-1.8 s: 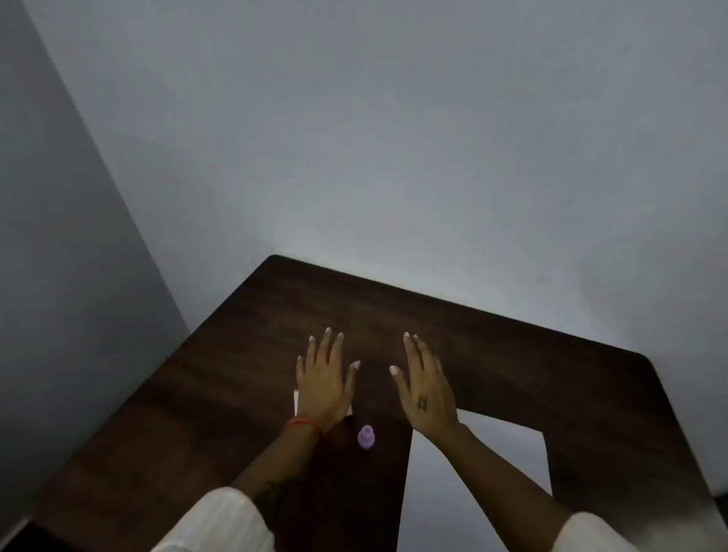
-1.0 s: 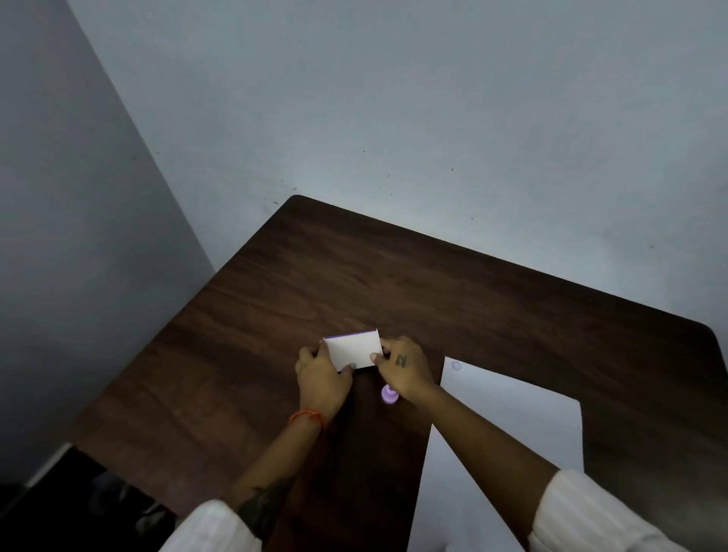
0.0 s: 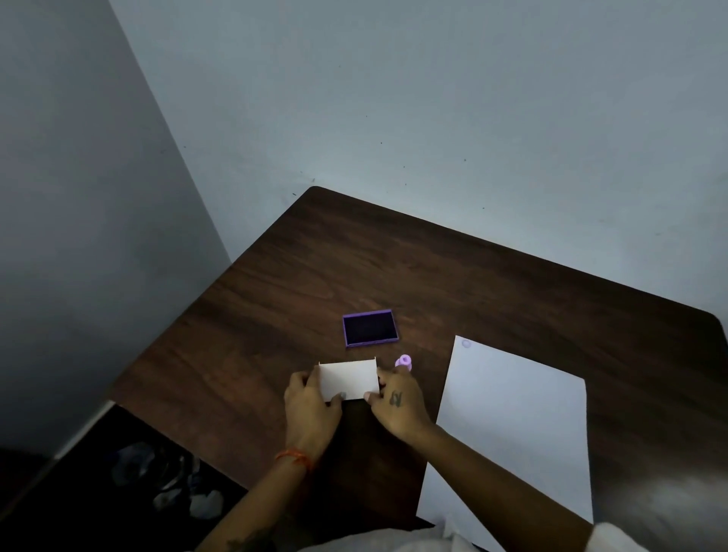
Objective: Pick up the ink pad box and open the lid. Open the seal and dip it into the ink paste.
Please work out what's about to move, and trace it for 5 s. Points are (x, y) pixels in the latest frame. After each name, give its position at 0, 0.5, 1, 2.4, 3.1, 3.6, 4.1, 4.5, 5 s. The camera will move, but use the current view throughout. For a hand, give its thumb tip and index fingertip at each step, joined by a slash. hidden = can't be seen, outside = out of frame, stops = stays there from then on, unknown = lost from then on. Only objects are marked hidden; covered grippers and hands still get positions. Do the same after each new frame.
small lilac seal stamp: (404, 362) (404, 363) (408, 360) (427, 351) (426, 352) (435, 345) (445, 344) (445, 336) (423, 325)
round lilac seal cap: (403, 366) (402, 368) (405, 365) (415, 350) (412, 351) (406, 355) (411, 364) stops
left hand: (341, 390)/(313, 362) (383, 374)/(370, 329) (402, 359)/(402, 347) (415, 361)/(413, 345) (415, 363)/(413, 346) (409, 366)/(408, 340) (414, 369)/(414, 352) (367, 344)/(362, 323) (354, 346)/(343, 308)
right hand: (363, 390)/(373, 364) (394, 359)/(403, 337) (400, 356)/(400, 357) (419, 346)/(423, 337) (421, 349)/(423, 339) (438, 349)/(433, 338) (448, 352)/(439, 342) (446, 345)/(434, 334) (428, 334)/(420, 324)

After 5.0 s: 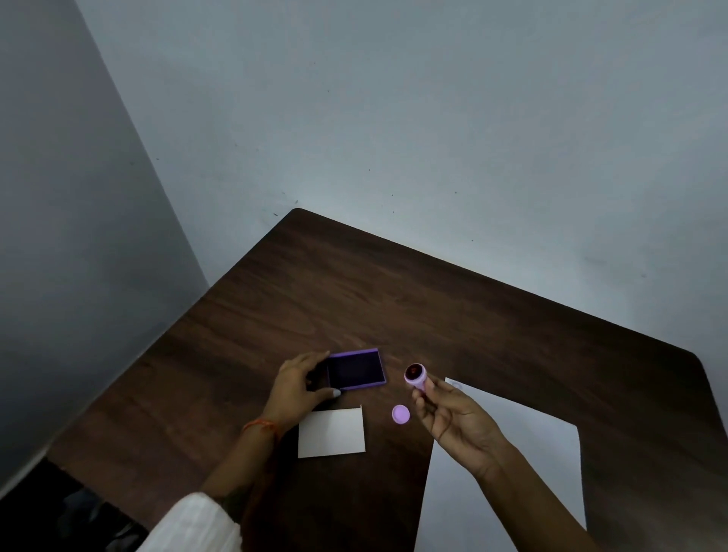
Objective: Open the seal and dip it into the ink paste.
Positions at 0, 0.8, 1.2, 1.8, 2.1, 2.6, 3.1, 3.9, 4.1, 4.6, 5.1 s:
small lilac seal stamp: (416, 377) (344, 374) (344, 374) (354, 374) (353, 374) (361, 364) (363, 360) (364, 373) (369, 366) (372, 366) (372, 358)
right hand: (422, 388)/(413, 376) (352, 377)/(340, 356) (350, 380)/(339, 356) (355, 372)/(347, 360) (353, 371)/(345, 356) (367, 368)/(358, 351) (367, 354)/(362, 354) (363, 373)/(355, 360) (371, 360)/(367, 357) (375, 364)/(368, 356) (373, 352)/(369, 348)

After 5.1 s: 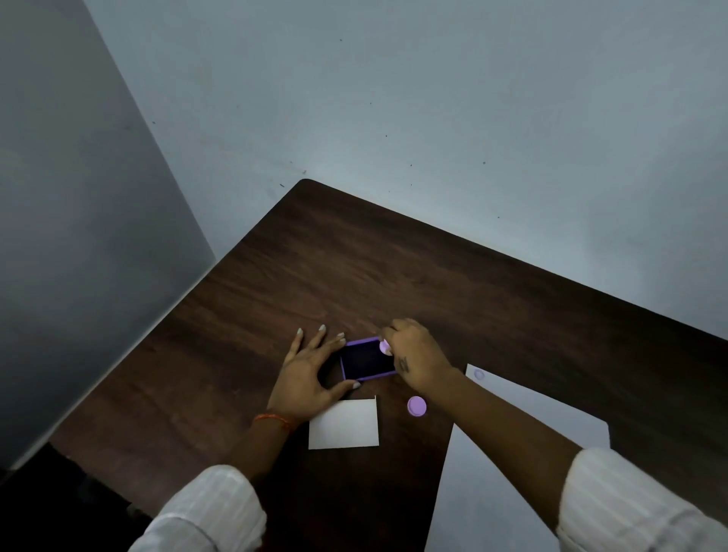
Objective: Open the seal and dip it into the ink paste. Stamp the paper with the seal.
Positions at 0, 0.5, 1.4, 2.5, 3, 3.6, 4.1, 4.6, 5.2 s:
small lilac seal stamp: (387, 346) (388, 346) (395, 347) (546, 399) (506, 378) (494, 379) (492, 381) (492, 380) (540, 395)
left hand: (357, 379)/(344, 332) (358, 380)/(344, 333) (358, 381)/(346, 334) (472, 416)/(475, 358) (471, 424)/(473, 367) (472, 424)/(474, 362) (471, 424)/(474, 363) (472, 424)/(474, 364) (469, 414)/(468, 356)
right hand: (388, 340)/(383, 335) (392, 343)/(391, 345) (392, 348)/(387, 342) (545, 402)/(535, 394) (503, 379)/(510, 367) (489, 390)/(499, 365) (489, 385)/(496, 363) (485, 389)/(495, 360) (537, 396)/(524, 392)

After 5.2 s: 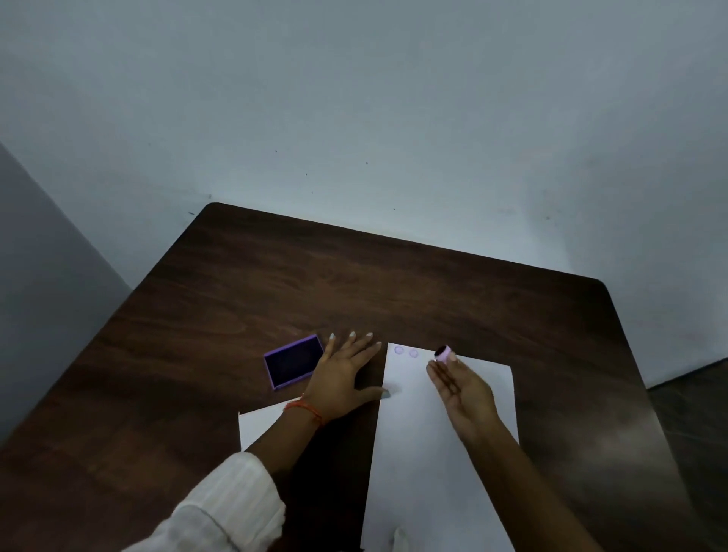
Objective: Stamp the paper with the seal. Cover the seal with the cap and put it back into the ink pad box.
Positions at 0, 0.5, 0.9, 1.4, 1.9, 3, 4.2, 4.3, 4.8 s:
white ink pad lid: (267, 425) (267, 425) (267, 425) (267, 425) (267, 425) (267, 425) (267, 425) (267, 425) (277, 414)
small lilac seal stamp: (445, 355) (427, 400) (424, 399) (371, 380) (368, 384) (368, 388) (357, 384) stops
round lilac seal cap: (342, 393) (342, 393) (346, 392) (353, 383) (357, 386) stops
left hand: (388, 387)/(381, 336) (350, 408)/(341, 372) (349, 397)/(345, 375) (359, 392)/(359, 368) (363, 391)/(367, 379) (363, 397)/(363, 381) (261, 393)/(217, 363) (260, 411)/(205, 386) (270, 417)/(239, 401)
right hand: (442, 357)/(433, 356) (430, 402)/(416, 397) (424, 399)/(413, 392) (364, 375)/(367, 368) (360, 378)/(365, 380) (360, 385)/(362, 380) (298, 383)/(323, 351) (287, 405)/(314, 370) (295, 414)/(304, 378)

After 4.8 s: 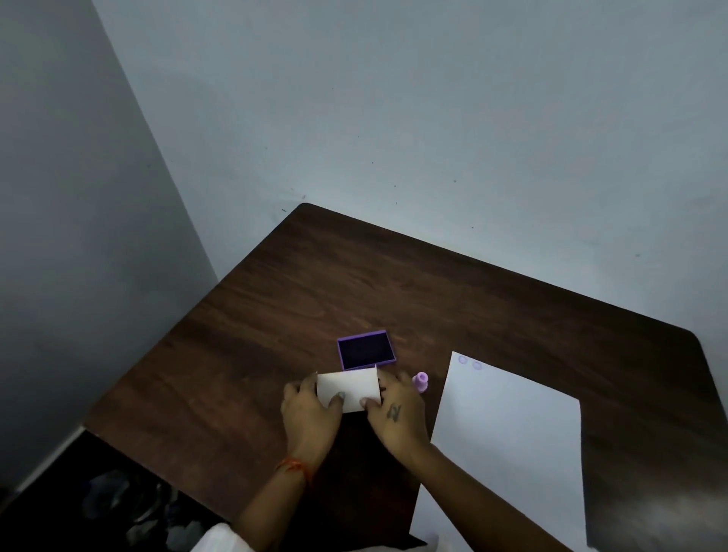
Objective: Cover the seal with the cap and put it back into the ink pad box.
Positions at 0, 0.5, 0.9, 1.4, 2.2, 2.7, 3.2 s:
white ink pad lid: (348, 390) (368, 350) (369, 354) (368, 358) (368, 358) (368, 358) (367, 351)
left hand: (341, 392)/(314, 373) (355, 367)/(341, 345) (353, 372)/(339, 347) (347, 375)/(339, 350) (347, 374)/(341, 351) (342, 372)/(339, 354) (345, 364)/(337, 353)
right hand: (363, 395)/(373, 365) (381, 352)/(393, 332) (383, 357)/(393, 339) (382, 360)/(390, 344) (383, 360)/(388, 343) (383, 361)/(388, 346) (381, 355)/(391, 334)

